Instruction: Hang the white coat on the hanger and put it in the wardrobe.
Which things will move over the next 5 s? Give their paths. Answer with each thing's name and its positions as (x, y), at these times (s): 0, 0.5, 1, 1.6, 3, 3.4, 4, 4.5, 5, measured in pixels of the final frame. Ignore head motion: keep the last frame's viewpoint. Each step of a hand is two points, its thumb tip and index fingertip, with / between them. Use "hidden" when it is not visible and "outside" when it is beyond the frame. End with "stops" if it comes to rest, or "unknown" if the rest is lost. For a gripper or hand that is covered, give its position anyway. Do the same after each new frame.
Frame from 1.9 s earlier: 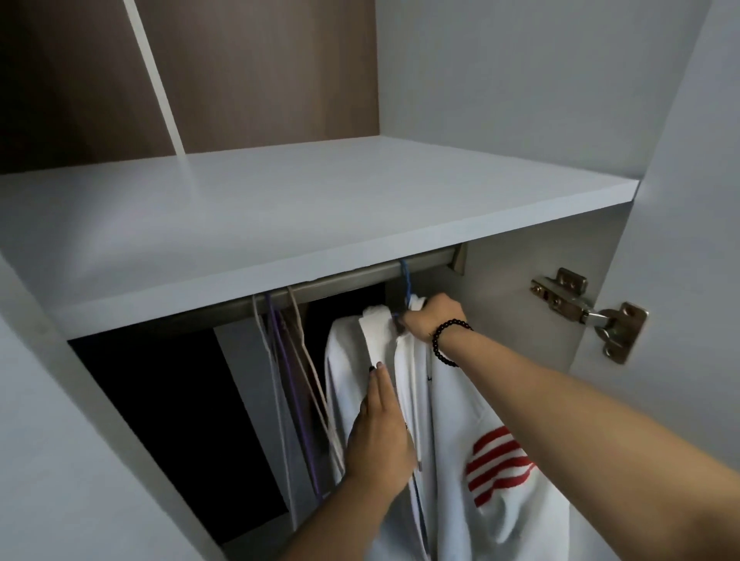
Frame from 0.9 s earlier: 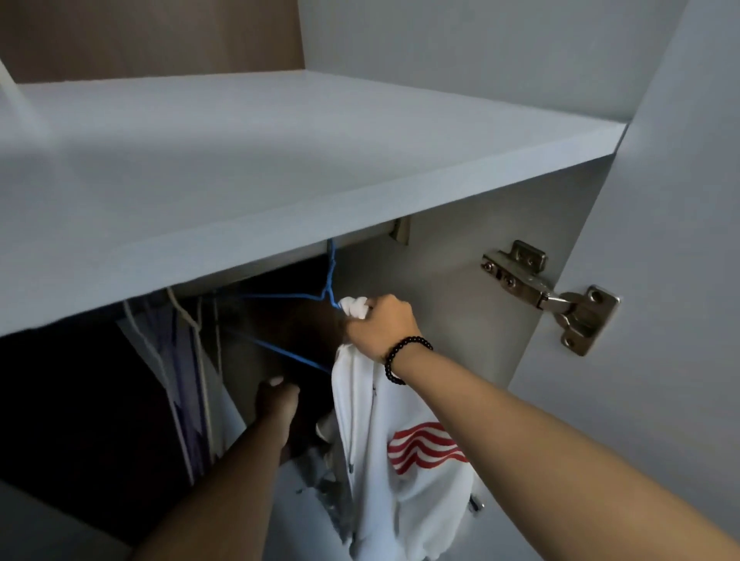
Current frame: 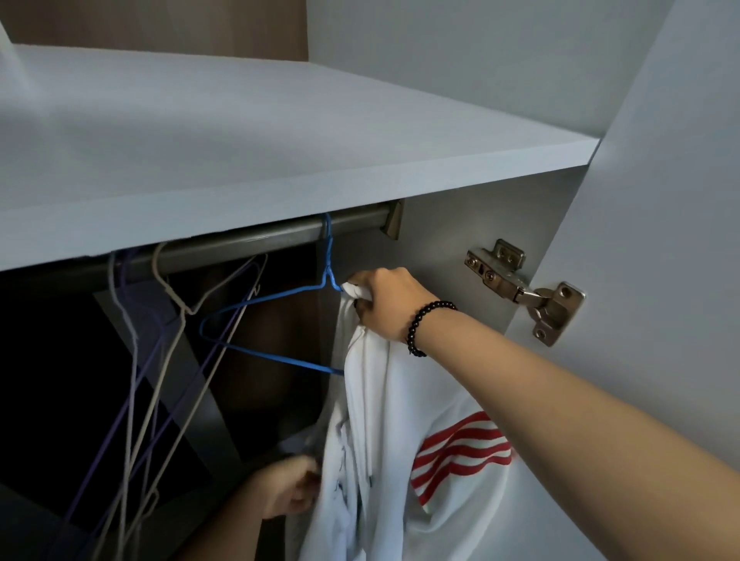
white zip hoodie with red stripes: (393, 440) (382, 442) (407, 446) (385, 448) (368, 415) (369, 418) (371, 420) (361, 427) (341, 434)
left hand: (318, 480)/(324, 482) (44, 409)/(58, 431) (365, 492)/(345, 508) (295, 396)/(280, 413) unknown
right hand: (360, 299)/(346, 287) (359, 305)/(342, 294) (360, 304)/(341, 303) (361, 303)/(342, 300) (377, 315)/(351, 303) (379, 313)/(354, 304) (378, 311)/(352, 297) (368, 314)/(364, 298) (359, 322)/(350, 285)

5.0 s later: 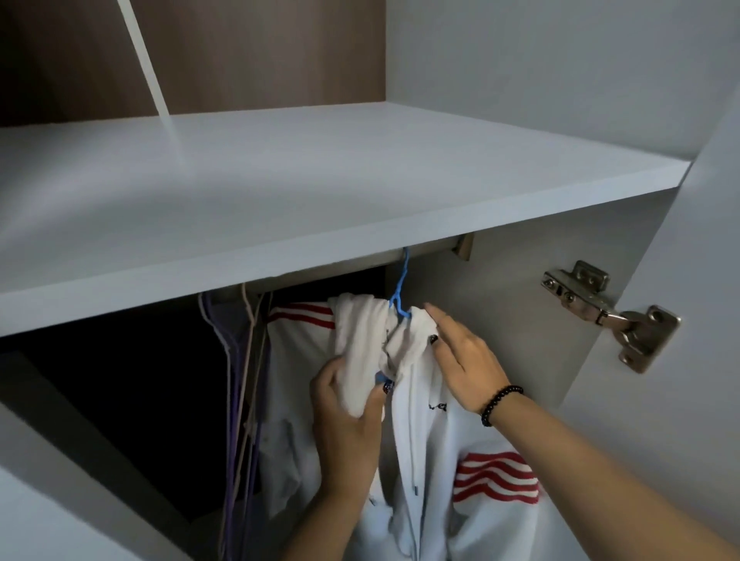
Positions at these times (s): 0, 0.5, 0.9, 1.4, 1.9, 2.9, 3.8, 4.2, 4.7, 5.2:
white zip hoodie with red stripes: (414, 445) (417, 445) (394, 421) (404, 419) (418, 441) outside outside outside outside outside
left hand: (380, 385)/(349, 363) (410, 384)/(401, 387) (363, 458)/(367, 456) (399, 460)/(395, 465) (416, 481)/(414, 430) outside outside outside outside outside
right hand: (432, 339)/(424, 303) (444, 360)/(448, 329) (472, 444)/(426, 385) (374, 536)/(409, 474) (407, 512)/(394, 503) outside outside outside outside outside

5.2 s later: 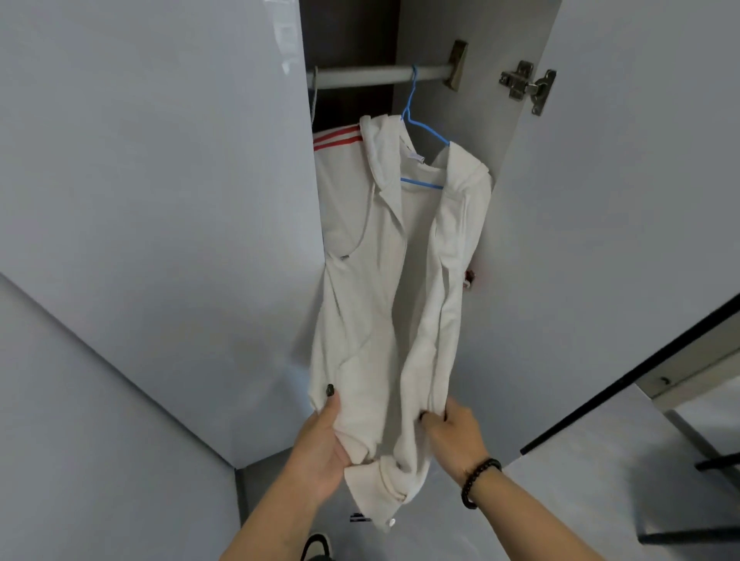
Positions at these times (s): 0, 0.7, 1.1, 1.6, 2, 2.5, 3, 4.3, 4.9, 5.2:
white zip hoodie with red stripes: (387, 295) (395, 310) (393, 299) (396, 282) (401, 279) (405, 280) (421, 280) (410, 281) stops
left hand: (340, 391)/(362, 393) (386, 460)/(387, 445) (397, 432)/(405, 433) (396, 401)/(403, 399) (396, 413)/(396, 407) (399, 404)/(403, 395) (456, 427)/(436, 373) (439, 439)/(417, 390) (429, 453)/(422, 413) (406, 457)/(406, 422)
right hand: (425, 417)/(413, 398) (453, 418)/(461, 446) (412, 453)/(378, 435) (415, 460)/(393, 500) (436, 479)/(425, 459) (460, 472)/(451, 439) (464, 479)/(459, 445) (445, 479)/(437, 439) (438, 474)/(440, 450) (425, 472)/(414, 487)

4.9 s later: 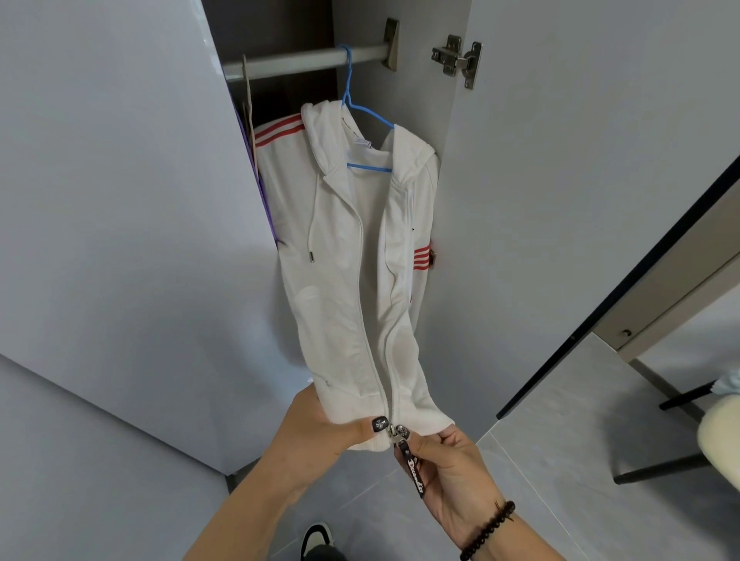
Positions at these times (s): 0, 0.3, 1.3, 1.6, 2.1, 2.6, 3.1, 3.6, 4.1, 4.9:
white zip hoodie with red stripes: (353, 266) (355, 266) (342, 260) (338, 252) (342, 243) (347, 246) (345, 247) (336, 237) stops
left hand: (385, 427)/(378, 391) (369, 435)/(367, 402) (346, 451)/(354, 423) (342, 426)/(340, 413) (349, 409)/(328, 379) (340, 400)/(338, 384) (334, 410)/(329, 392) (303, 377)/(304, 372) (305, 392)/(291, 380) (296, 396)/(281, 392)
right hand: (396, 446)/(395, 423) (389, 447)/(379, 462) (356, 404)/(367, 416) (338, 399)/(347, 412) (341, 398)/(347, 420) (354, 399)/(367, 409) (353, 376)/(366, 379) (309, 382)/(321, 385) (323, 364)/(325, 363) (349, 319)/(348, 316)

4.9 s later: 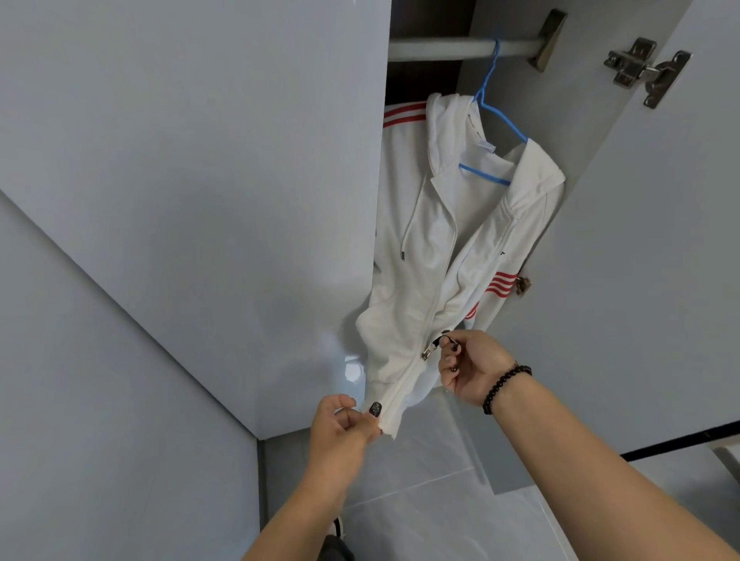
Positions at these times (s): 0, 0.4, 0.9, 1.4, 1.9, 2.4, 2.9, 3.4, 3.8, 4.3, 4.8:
white zip hoodie with red stripes: (445, 254) (440, 243) (435, 226) (450, 205) (466, 219) (474, 216) (459, 200) (462, 203) (459, 219) (457, 226) (453, 220)
left hand: (372, 414)/(357, 405) (362, 385)/(365, 380) (389, 345)/(383, 346) (378, 327)/(371, 327) (445, 296)/(445, 282) (436, 299)/(435, 296) (415, 288)/(416, 280) (429, 274)/(420, 268) (428, 288)/(419, 295) (425, 308)/(420, 304) (424, 298)/(418, 297)
right hand: (442, 345)/(445, 344) (420, 334)/(422, 340) (422, 310)/(430, 308) (472, 251)/(481, 248) (449, 289)/(460, 288) (466, 259)/(477, 255) (470, 216)/(478, 216) (443, 248)/(451, 244) (435, 298)/(445, 299) (443, 295)/(451, 295) (471, 217)/(483, 215)

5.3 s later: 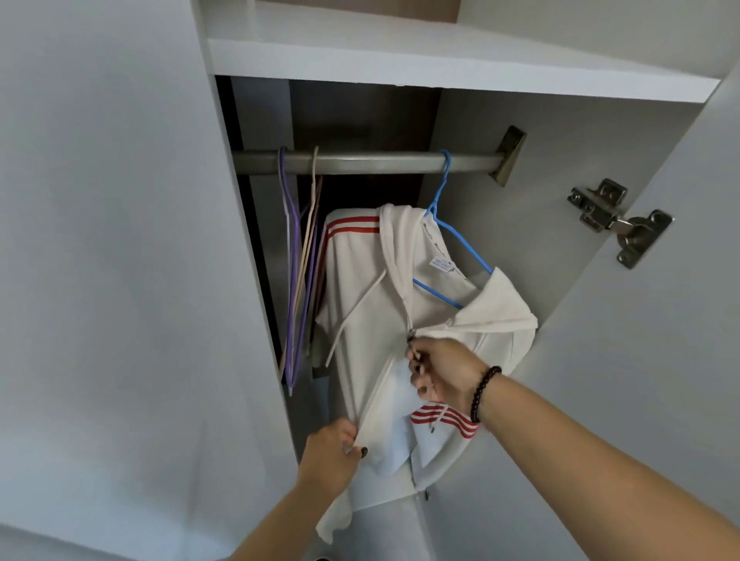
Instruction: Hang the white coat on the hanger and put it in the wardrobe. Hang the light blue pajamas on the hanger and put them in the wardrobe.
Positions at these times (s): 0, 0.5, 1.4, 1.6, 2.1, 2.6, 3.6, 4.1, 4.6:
white zip hoodie with red stripes: (402, 341) (421, 325) (435, 321) (425, 326) (409, 321) (437, 343) (432, 404) stops
left hand: (364, 446)/(358, 441) (408, 298)/(416, 290) (455, 229)/(454, 225) (452, 231)/(450, 229) (433, 239)/(432, 232) (452, 328)/(462, 326) outside unknown
right hand: (410, 349)/(413, 360) (496, 294)/(494, 283) (485, 277)/(489, 278) (466, 300)/(460, 298) (450, 336)/(445, 319) (531, 363)/(520, 342) outside unknown

